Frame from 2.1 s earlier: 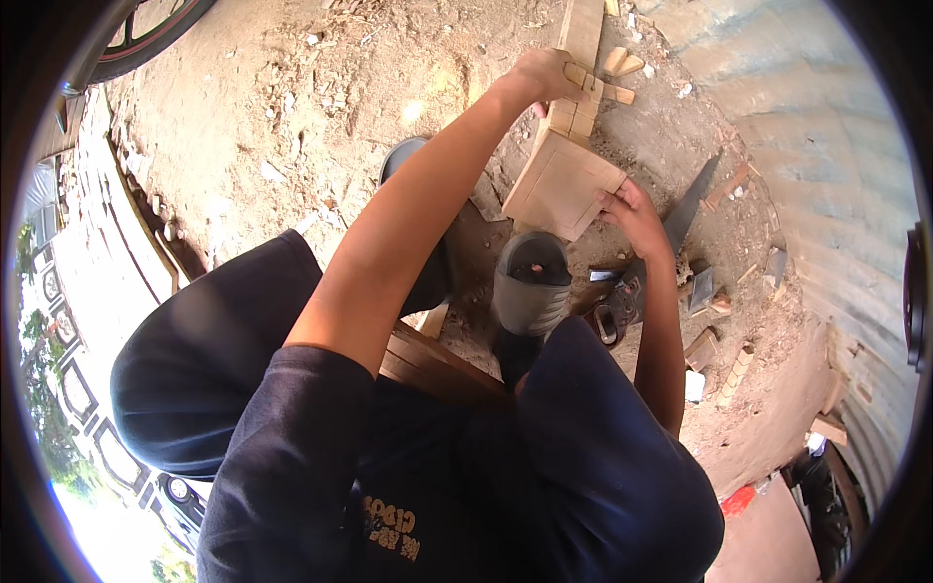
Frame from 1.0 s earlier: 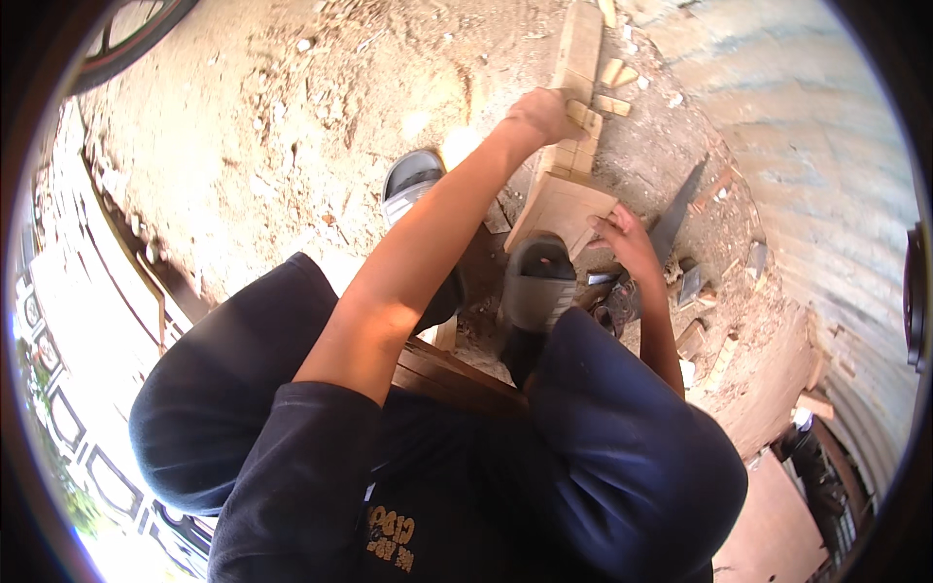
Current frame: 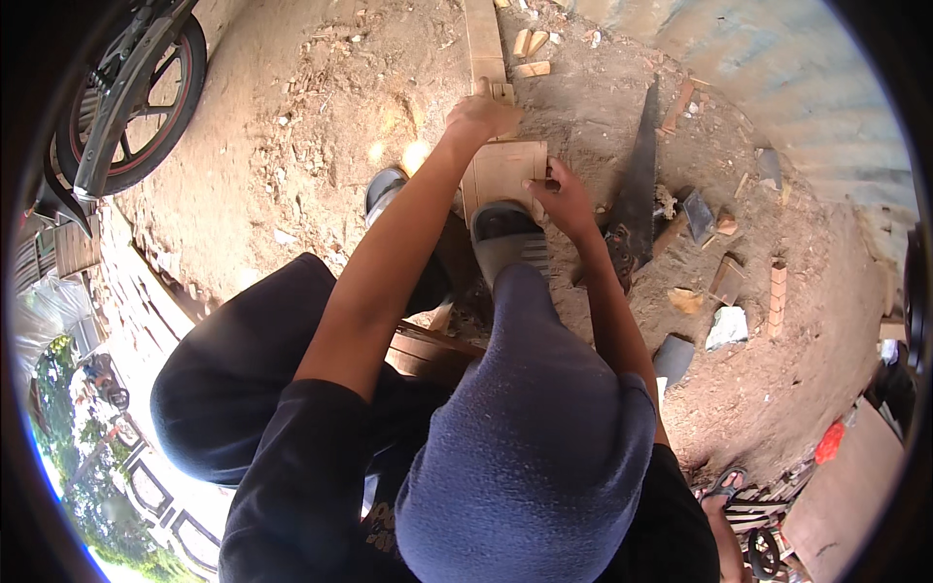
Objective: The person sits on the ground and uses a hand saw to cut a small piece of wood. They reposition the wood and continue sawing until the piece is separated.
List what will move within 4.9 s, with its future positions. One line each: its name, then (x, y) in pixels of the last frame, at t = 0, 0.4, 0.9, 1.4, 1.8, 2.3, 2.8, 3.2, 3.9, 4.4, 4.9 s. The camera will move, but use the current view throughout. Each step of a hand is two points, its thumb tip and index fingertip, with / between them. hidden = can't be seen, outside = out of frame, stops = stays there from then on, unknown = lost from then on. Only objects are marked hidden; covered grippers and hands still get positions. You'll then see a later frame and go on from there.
hand saw: (636, 197) (631, 190) (624, 184) (616, 234) (604, 267) (571, 261) (578, 284) (576, 279) (583, 290) (591, 327) (582, 297)
left hand: (520, 115)/(478, 78) (513, 108)/(484, 69) (425, 567)/(382, 557) outside (135, 291)/(250, 305) (522, 182)/(502, 144) (525, 186)/(493, 146) (526, 188)/(496, 147) (532, 190)/(499, 144) stops
right hand: (531, 184)/(537, 164) (596, 283)/(602, 260) (589, 270)/(596, 262) (626, 302)/(616, 308) (617, 338)/(603, 341) (583, 346)/(579, 350) (588, 368)/(586, 365) (588, 371)/(585, 370) (588, 389)/(588, 388) (598, 418)/(596, 412) (589, 397)/(587, 387)

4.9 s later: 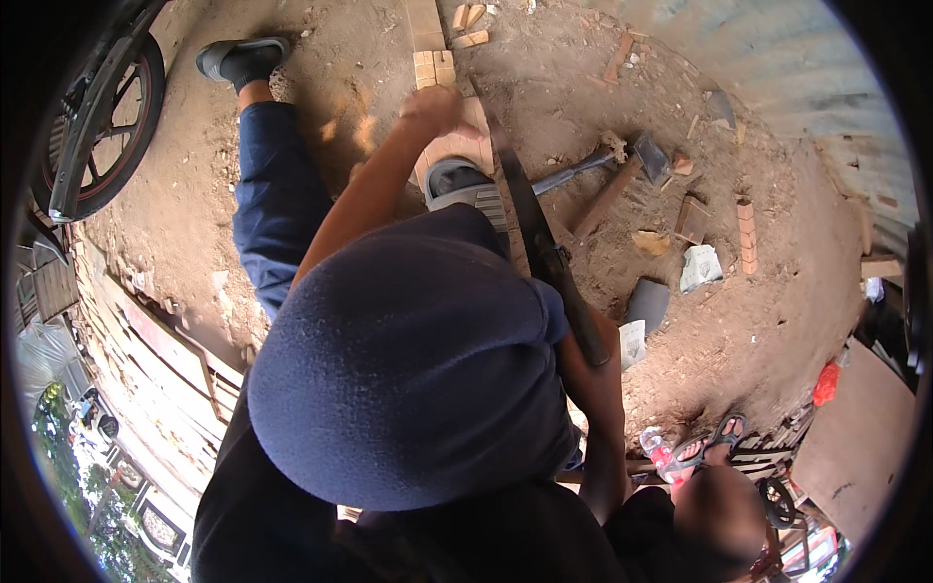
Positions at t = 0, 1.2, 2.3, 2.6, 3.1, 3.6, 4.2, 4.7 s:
hand saw: (531, 222) (548, 260) (535, 248) (533, 238) (509, 198) (500, 155) (499, 153) (491, 122)
left hand: (478, 142)/(442, 109) (479, 147)/(447, 114) (476, 133)/(440, 114) (457, 102)/(443, 101) (456, 100)/(441, 111) (466, 99)/(448, 108) (462, 101)/(443, 111) (468, 96)/(451, 109)
right hand: (557, 328)/(555, 320) (567, 361)/(567, 363) (552, 330)/(550, 327) (548, 326)/(550, 327) (524, 289)/(528, 287) (517, 239)/(520, 247) (511, 230)/(514, 242) (501, 197)/(501, 196)

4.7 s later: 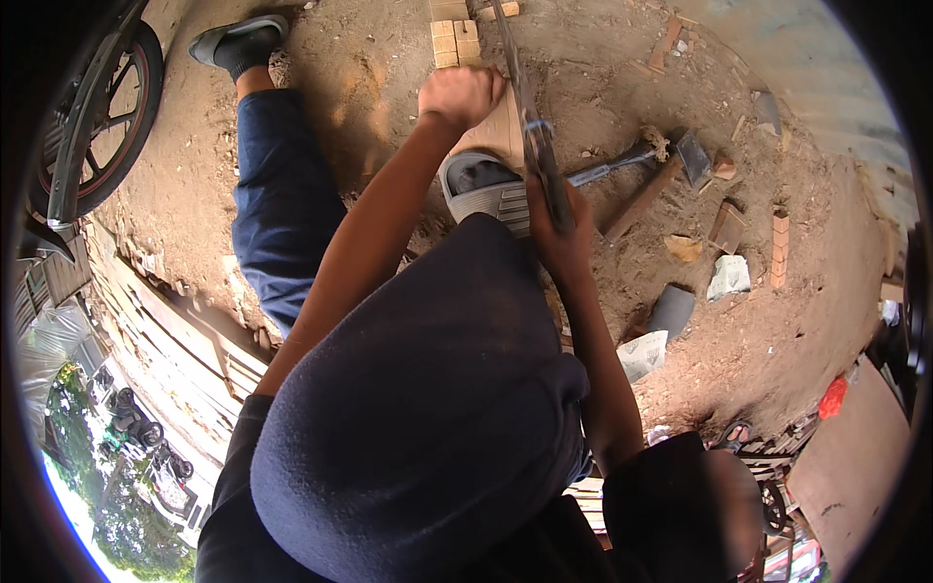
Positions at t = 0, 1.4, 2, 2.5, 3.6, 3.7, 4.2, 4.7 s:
hand saw: (528, 114) (538, 149) (529, 117) (533, 93) (529, 132) (523, 99) (538, 138) (541, 168)
left hand: (501, 78)/(481, 91) (498, 77)/(476, 86) (499, 73)/(474, 91) (500, 74)/(478, 87) (492, 72)/(471, 89) stops
right hand: (534, 201)/(535, 197) (541, 223)/(543, 232) (537, 194)/(534, 197) (539, 175)/(536, 184) (536, 209)/(539, 220) (529, 178)/(531, 189) (542, 219)/(544, 226) (552, 251)/(555, 262)

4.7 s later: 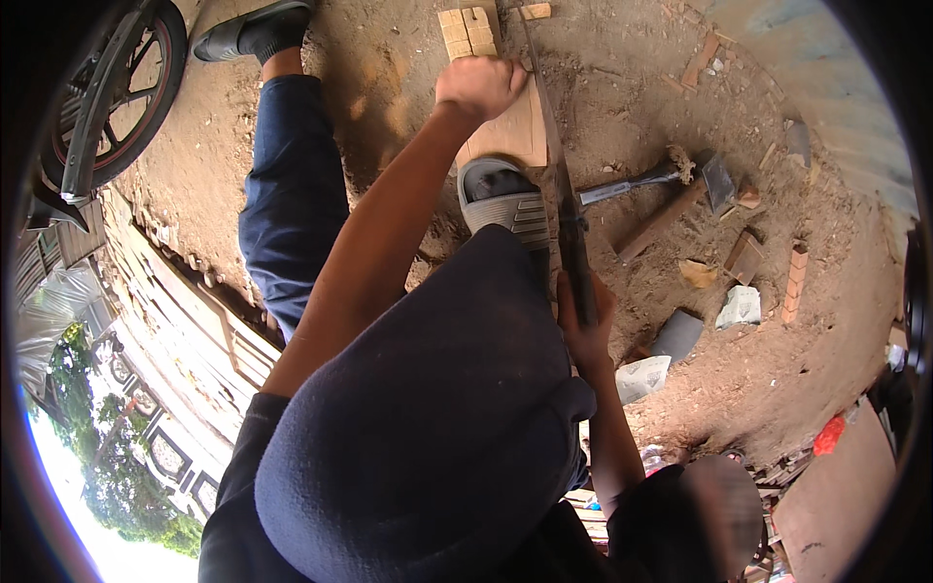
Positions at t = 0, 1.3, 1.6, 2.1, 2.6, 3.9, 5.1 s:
hand saw: (560, 182) (560, 196) (562, 201) (565, 222) (562, 216) (564, 184) (560, 179)
block of three wooden slats: (468, 34) (475, 49) (475, 44) (462, 67) (450, 90) (436, 108) (436, 108)
left hand: (521, 70)/(504, 80) (504, 36)/(463, 4) (506, 56)/(486, 14) (441, 87)/(451, 39) (436, 119)/(452, 70) (533, 74)/(497, 87) (526, 72)/(500, 95)
right hand: (562, 269)/(564, 280) (558, 297)/(559, 302) (558, 305)/(561, 308) (562, 322)/(564, 335) (558, 317)/(562, 327) (559, 273)/(559, 282) (559, 258)/(559, 275)

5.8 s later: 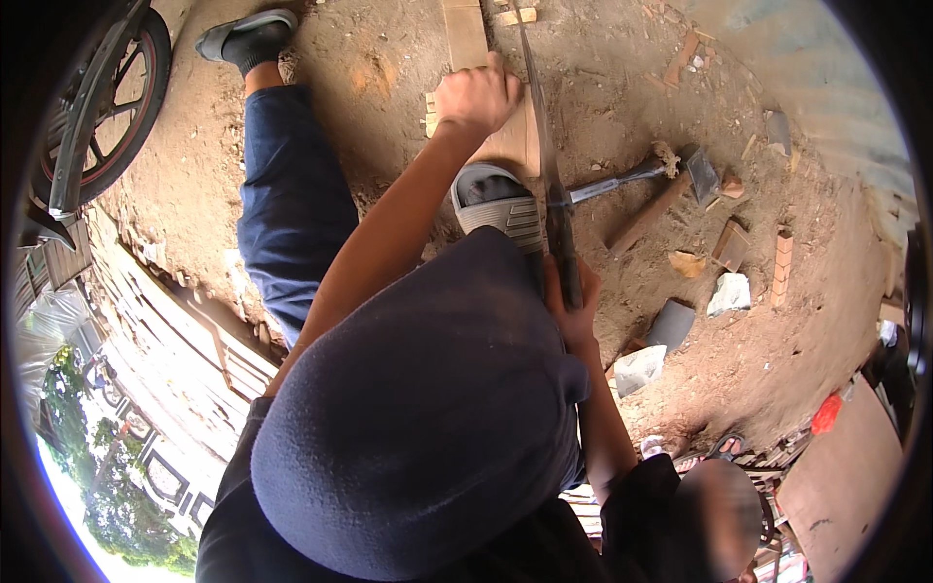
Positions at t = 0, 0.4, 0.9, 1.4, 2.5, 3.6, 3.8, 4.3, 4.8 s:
hand saw: (550, 168) (549, 157) (549, 168) (547, 140) (546, 161) (571, 229) (564, 174) (573, 262) (579, 295)
left hand: (508, 76)/(486, 97) (511, 77)/(490, 94) (506, 77)/(485, 87) (506, 74)/(485, 86) (510, 74)/(488, 86) (516, 79)/(494, 85) (516, 77)/(492, 74) (514, 71)/(488, 94) (509, 123)/(474, 81)
right hand: (548, 255)/(547, 262) (547, 242)/(547, 250) (542, 244)/(545, 257) (550, 219)/(551, 236) (544, 230)/(546, 240) (565, 303)/(568, 303) (559, 270)/(562, 284) (574, 360)/(573, 361) (585, 396)/(585, 393)

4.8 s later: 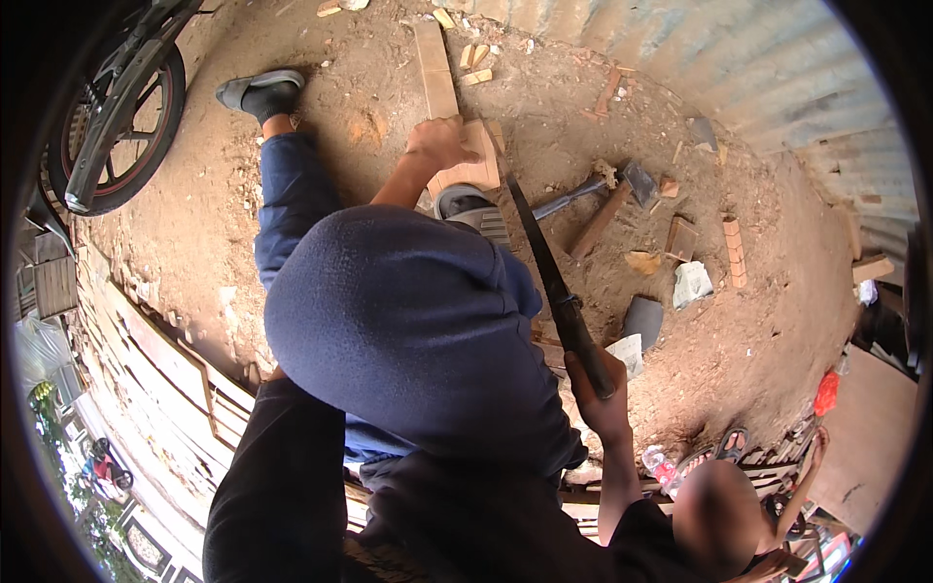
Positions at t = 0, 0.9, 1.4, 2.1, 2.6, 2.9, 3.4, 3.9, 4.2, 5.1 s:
hand saw: (545, 265) (580, 249) (574, 240) (608, 227) (565, 231) (544, 240) (541, 248) (552, 261) (539, 261) (541, 265)
block of three wooden slats: (494, 136) (494, 136) (500, 105) (539, 110) (564, 114) stops
left hand: (477, 159)/(449, 129) (458, 147)/(448, 120) (477, 164)/(457, 136) (473, 165)/(458, 138) (481, 164)/(470, 132) (471, 165)/(450, 141) (469, 165)/(456, 133) stops
right hand: (567, 354)/(567, 356) (608, 358)/(608, 367) (599, 318)/(598, 326) (626, 306)/(623, 315) (598, 323)/(589, 337) (575, 324)/(569, 333) (570, 329)/(568, 341) (575, 343)/(574, 355) (570, 348)/(567, 356) (574, 353)/(568, 360)

